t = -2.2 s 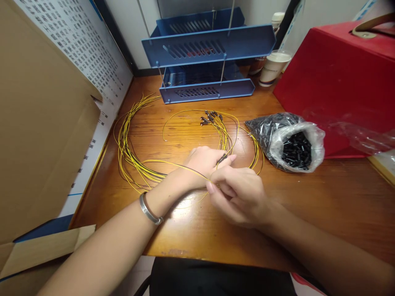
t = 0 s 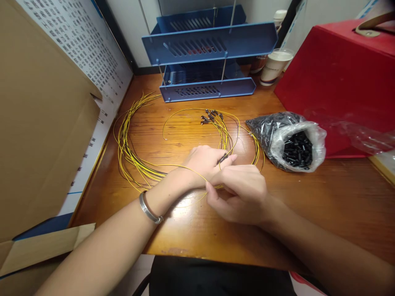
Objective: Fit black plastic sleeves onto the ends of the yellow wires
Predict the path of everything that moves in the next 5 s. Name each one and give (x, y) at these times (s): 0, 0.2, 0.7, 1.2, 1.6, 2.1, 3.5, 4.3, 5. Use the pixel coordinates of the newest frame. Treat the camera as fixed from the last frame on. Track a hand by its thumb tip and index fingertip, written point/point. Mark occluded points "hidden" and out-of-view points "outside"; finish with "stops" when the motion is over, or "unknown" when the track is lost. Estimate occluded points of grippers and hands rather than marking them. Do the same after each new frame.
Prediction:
single yellow wire: (233, 147) (233, 147) (233, 147) (233, 147) (216, 168) (214, 166) (211, 168) (208, 169) (205, 172)
left hand: (239, 158)/(219, 171) (240, 158)/(218, 172) (236, 159)/(219, 171) (234, 160)/(219, 171) (235, 158)/(222, 171) (232, 154)/(225, 166) (231, 154)/(223, 168) (235, 154)/(224, 170) (235, 156)/(221, 170)
right hand: (214, 182)/(217, 195) (214, 180)/(219, 194) (201, 188)/(204, 189) (208, 181)/(210, 179) (225, 140)/(234, 152) (223, 144)/(230, 153) (223, 146)/(230, 153) (223, 147)/(233, 153) (228, 143)/(232, 148)

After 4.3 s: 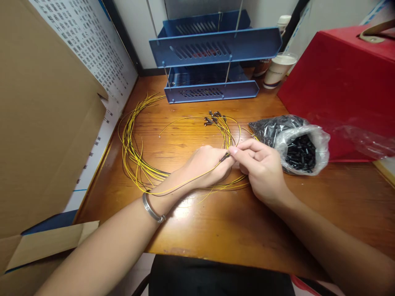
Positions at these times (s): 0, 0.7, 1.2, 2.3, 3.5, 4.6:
single yellow wire: (211, 170) (208, 173) (205, 177) (201, 181) (192, 190) (182, 188)
right hand: (227, 148)/(236, 155) (232, 145)/(235, 149) (229, 148)/(233, 151) (239, 144)/(245, 146) (233, 146)/(237, 148) (226, 152)/(231, 156)

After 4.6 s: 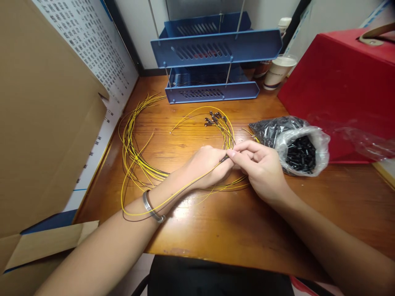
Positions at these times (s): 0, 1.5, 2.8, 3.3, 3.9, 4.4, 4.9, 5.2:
single yellow wire: (182, 188) (167, 205) (156, 224) (149, 228) (140, 235) (134, 241) (125, 249) (121, 250)

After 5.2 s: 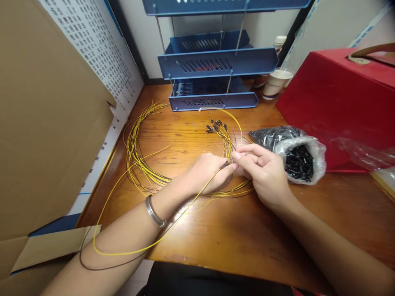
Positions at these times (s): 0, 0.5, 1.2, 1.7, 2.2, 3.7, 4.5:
single yellow wire: (125, 253) (120, 258) (115, 258) (109, 263) (105, 264) (94, 278) (89, 281)

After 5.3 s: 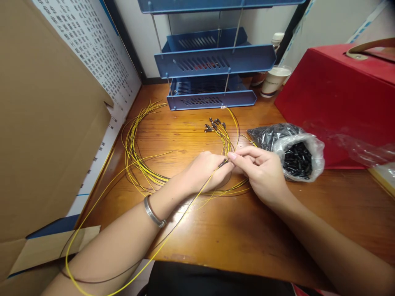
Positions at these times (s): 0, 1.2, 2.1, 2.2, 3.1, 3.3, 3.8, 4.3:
single yellow wire: (80, 289) (166, 263) (178, 266) (183, 266) stops
right hand: (228, 156)/(230, 161) (229, 153)/(231, 160) (235, 150)/(236, 156) (233, 152)/(233, 159) (243, 146)/(238, 143) (243, 146)/(239, 143) (243, 145)/(241, 146) (243, 145)/(241, 148)

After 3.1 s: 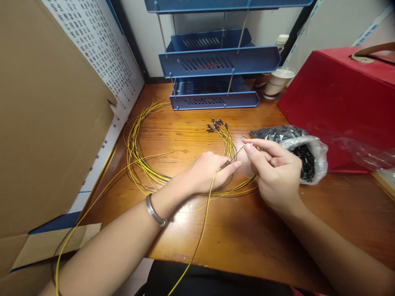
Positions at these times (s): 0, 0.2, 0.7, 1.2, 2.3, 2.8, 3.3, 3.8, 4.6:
single yellow wire: (188, 267) (188, 267) (185, 268) (185, 268) (183, 269) (188, 270) (188, 272) (187, 273) (181, 272)
left hand: (243, 164)/(220, 177) (243, 165)/(220, 177) (243, 164)/(221, 178) (242, 165)/(221, 178) (241, 165)/(222, 178) (242, 166)/(223, 178) (238, 164)/(226, 175) (234, 165)/(228, 175) (234, 157)/(227, 170)
right hand: (246, 147)/(241, 144) (246, 147)/(242, 144) (246, 146)/(244, 147) (247, 146)/(244, 149) (245, 146)/(244, 152) (239, 151)/(237, 158) (233, 156)/(235, 162) (230, 159)/(230, 162) (236, 156)/(233, 157)

